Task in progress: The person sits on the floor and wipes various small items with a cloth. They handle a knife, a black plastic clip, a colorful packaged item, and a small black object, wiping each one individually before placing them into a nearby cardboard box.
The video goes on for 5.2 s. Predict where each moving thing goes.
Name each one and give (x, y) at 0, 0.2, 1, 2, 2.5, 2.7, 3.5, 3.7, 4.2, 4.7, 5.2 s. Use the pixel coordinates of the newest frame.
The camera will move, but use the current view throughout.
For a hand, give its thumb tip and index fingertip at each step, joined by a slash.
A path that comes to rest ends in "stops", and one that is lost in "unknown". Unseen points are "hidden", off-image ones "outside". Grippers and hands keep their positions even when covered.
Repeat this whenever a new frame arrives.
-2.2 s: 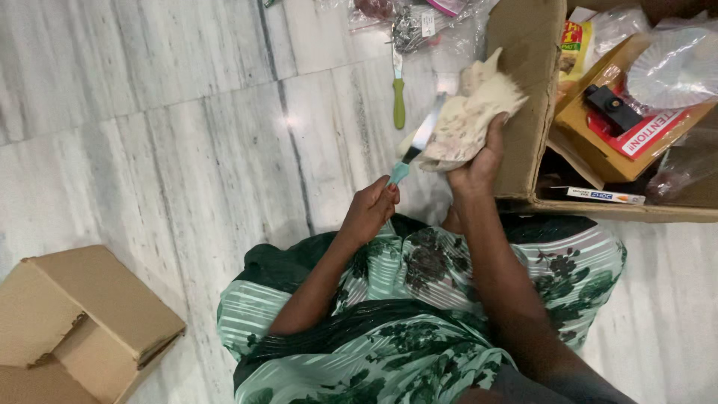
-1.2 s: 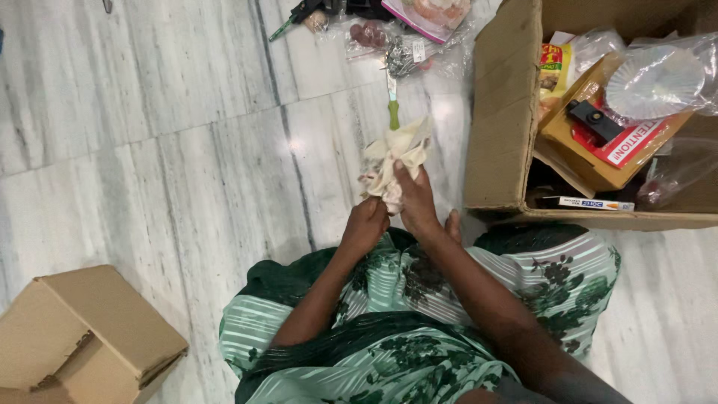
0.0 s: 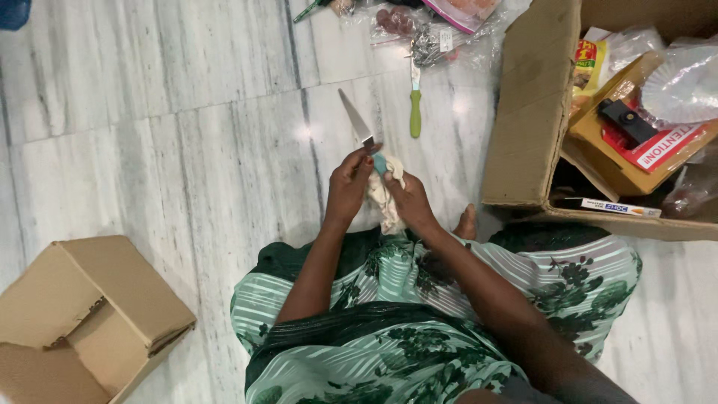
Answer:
teal-handled palette knife: (369, 144) (351, 150) (418, 160) (397, 149) (325, 158) (352, 162) (431, 149) (424, 152) (427, 152) (428, 149) (442, 135)
cream wiping cloth: (386, 193) (372, 205) (409, 152) (400, 172) (356, 217) (365, 216) (427, 148) (496, 116) (407, 146) (420, 124) (441, 134)
left hand: (371, 158)/(377, 146) (345, 152)/(360, 151) (408, 190)/(398, 148) (382, 168)/(363, 145) (315, 140)/(326, 138) (346, 140)/(358, 144) (404, 177)/(398, 181) (388, 175)/(390, 184) (397, 180)/(397, 185) (402, 176)/(404, 193) (403, 171)/(403, 185)
right hand: (386, 175)/(378, 176) (368, 191)/(364, 191) (417, 155)/(415, 143) (394, 170)/(391, 158) (351, 213)/(350, 207) (355, 209)/(351, 204) (446, 132)/(444, 123) (533, 114)/(527, 100) (437, 136)/(433, 124) (439, 143)/(426, 130) (448, 132)/(444, 120)

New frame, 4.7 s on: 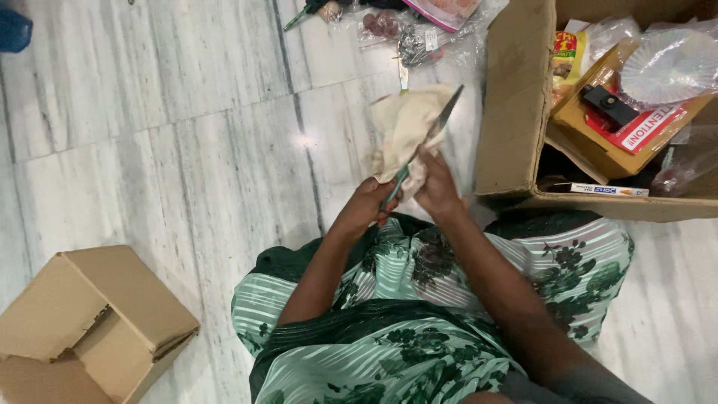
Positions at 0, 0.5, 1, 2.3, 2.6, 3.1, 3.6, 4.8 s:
teal-handled palette knife: (417, 153) (429, 137) (389, 132) (416, 182) (407, 168) (392, 147) (408, 183) (551, 116)
cream wiping cloth: (408, 129) (429, 137) (381, 178) (459, 127) (390, 155) (494, 114) (418, 144) (358, 176)
left hand: (394, 180)/(397, 197) (394, 174)/(395, 188) (363, 161)/(353, 178) (411, 186)/(409, 188) (386, 178)/(386, 177) (378, 175)/(386, 174) (397, 197)/(398, 187) (496, 199)/(484, 116)
right hand: (428, 146)/(415, 134) (435, 135)/(431, 123) (376, 180)/(373, 163) (470, 125)/(467, 113) (406, 151)/(402, 139) (509, 116)/(499, 105) (407, 153)/(415, 148) (364, 199)/(373, 174)

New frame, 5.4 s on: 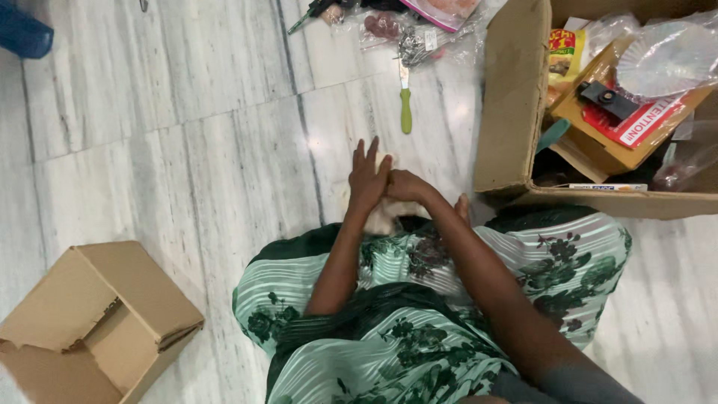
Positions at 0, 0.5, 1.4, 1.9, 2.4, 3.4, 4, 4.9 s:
cream wiping cloth: (384, 204) (372, 217) (372, 217) (372, 217) (372, 217) (372, 181) (362, 159) (387, 150)
small dark bottle with white label: hidden hidden hidden hidden (372, 70) (324, 143) (326, 152) (329, 166)
clear bag of reddish balls: (381, 27) (381, 27) (378, 153) (426, 174) stops
pink cupcake-print package: (443, 11) (443, 11) (405, 85) (416, 83) stops
black strap with plastic clip mount: (379, 4) (379, 4) (341, 116) (351, 121) stops
clear bag of small metal pieces: (420, 45) (420, 45) (415, 149) (426, 125) stops
bundled black strap: hidden hidden (383, 13) (382, 23) (380, 35) (333, 78) stops
clear plastic bag with shiny disc: hidden hidden (328, 24) (328, 24) (359, 48) (315, 89) stops
left hand: (395, 160)/(378, 139) (398, 176)/(369, 154) (399, 177)/(374, 163) (439, 195)/(413, 180) (449, 197)/(425, 184) (309, 140)/(331, 136) (348, 162)/(356, 146) (318, 164)/(334, 143)
right hand: (384, 168)/(385, 155) (414, 30)/outside (376, 126)/(377, 101) unknown

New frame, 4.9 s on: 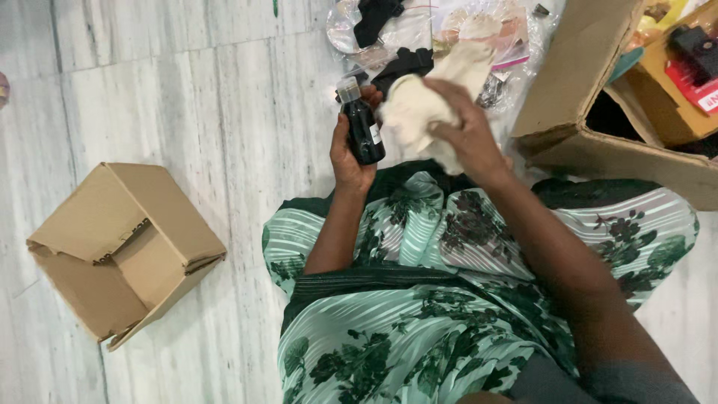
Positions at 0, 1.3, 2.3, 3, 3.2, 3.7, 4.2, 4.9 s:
cream wiping cloth: (429, 110) (461, 113) (518, 75) (453, 108) (413, 147) (495, 124) (684, 78) outside
small dark bottle with white label: (361, 123) (432, 120) (407, 125) (419, 120) (367, 107) (440, 91) hidden hidden
left hand: (349, 120)/(368, 97) (426, 154)/(414, 126) (393, 138)/(404, 116) (421, 147)/(401, 114) (371, 131)/(360, 113) (396, 134)/(399, 98) (356, 110)/(357, 99) (425, 116)/(410, 101)
right hand: (430, 129)/(436, 78) (442, 113)/(423, 114) (488, 81)/(476, 70) (444, 115)/(429, 108) (387, 168)/(394, 138) (444, 105)/(432, 96) outside outside

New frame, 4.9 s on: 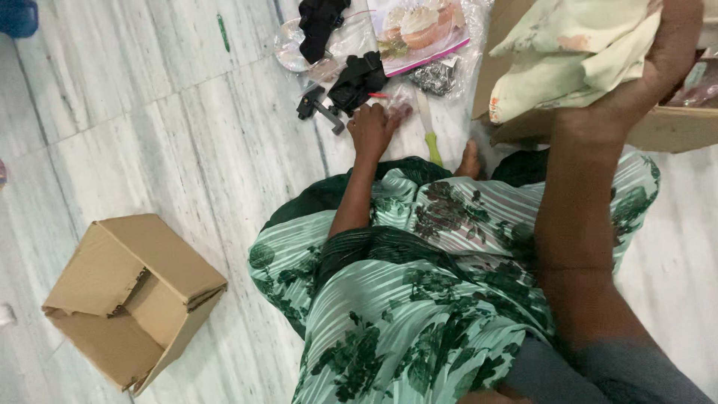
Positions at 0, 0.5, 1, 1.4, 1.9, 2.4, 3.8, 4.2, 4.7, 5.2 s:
cream wiping cloth: (572, 56) (523, 44) (359, 142) (377, 136) (377, 140) (352, 163) (371, 155) (366, 171) (455, 128) (563, 93)
clear bag of reddish balls: (393, 110) (363, 102) (359, 130) (356, 156) (366, 152) hidden hidden (348, 190) (451, 59) hidden
left hand: (397, 118)/(380, 107) (355, 106)/(345, 96) (366, 153)/(367, 136) (335, 144)/(333, 130) (371, 163)/(373, 141) (312, 148)/(328, 127) (356, 162)/(372, 151) (332, 165)/(345, 147) (360, 159)/(363, 133) (423, 152)/(417, 142)
right hand: (633, 11)/outside (529, 57)/(506, 37) (356, 156)/(353, 120) (382, 130)/(368, 123) (382, 143)/(378, 125) (379, 156)/(376, 131) (354, 190)/(336, 165) (365, 168)/(364, 144) (478, 100)/(496, 68) (633, 47)/(651, 23)

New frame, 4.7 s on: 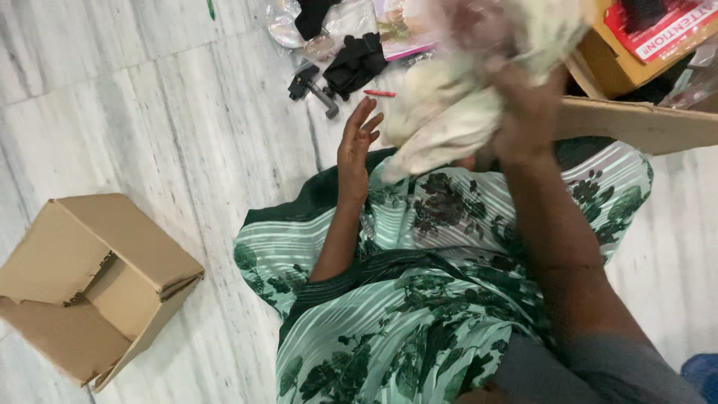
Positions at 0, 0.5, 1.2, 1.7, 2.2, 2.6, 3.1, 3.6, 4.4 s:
cream wiping cloth: (466, 107) (580, 76) (506, 52) (409, 108) (407, 112) (379, 134) (380, 167) (389, 177) (407, 117)
green-handled spatula: (425, 124) (425, 124) (404, 117) (411, 158) (403, 126) (400, 103) (370, 166) (362, 158) (330, 121)
left hand: (359, 135)/(362, 107) (417, 132)/(411, 120) (410, 143)/(407, 139) (403, 172)/(405, 163) (393, 157)/(397, 160) (384, 154)/(390, 156) (334, 128)/(344, 130) (317, 119)/(331, 121) (341, 124)/(345, 110)
right hand: (495, 77)/(514, 44) (659, 32)/(677, 8) (498, 49)/(519, 9) (406, 127)/(402, 106) (437, 92)/(417, 93) (391, 140)/(386, 129) (382, 179)/(380, 172) (384, 179)/(381, 174) (403, 122)/(405, 112)

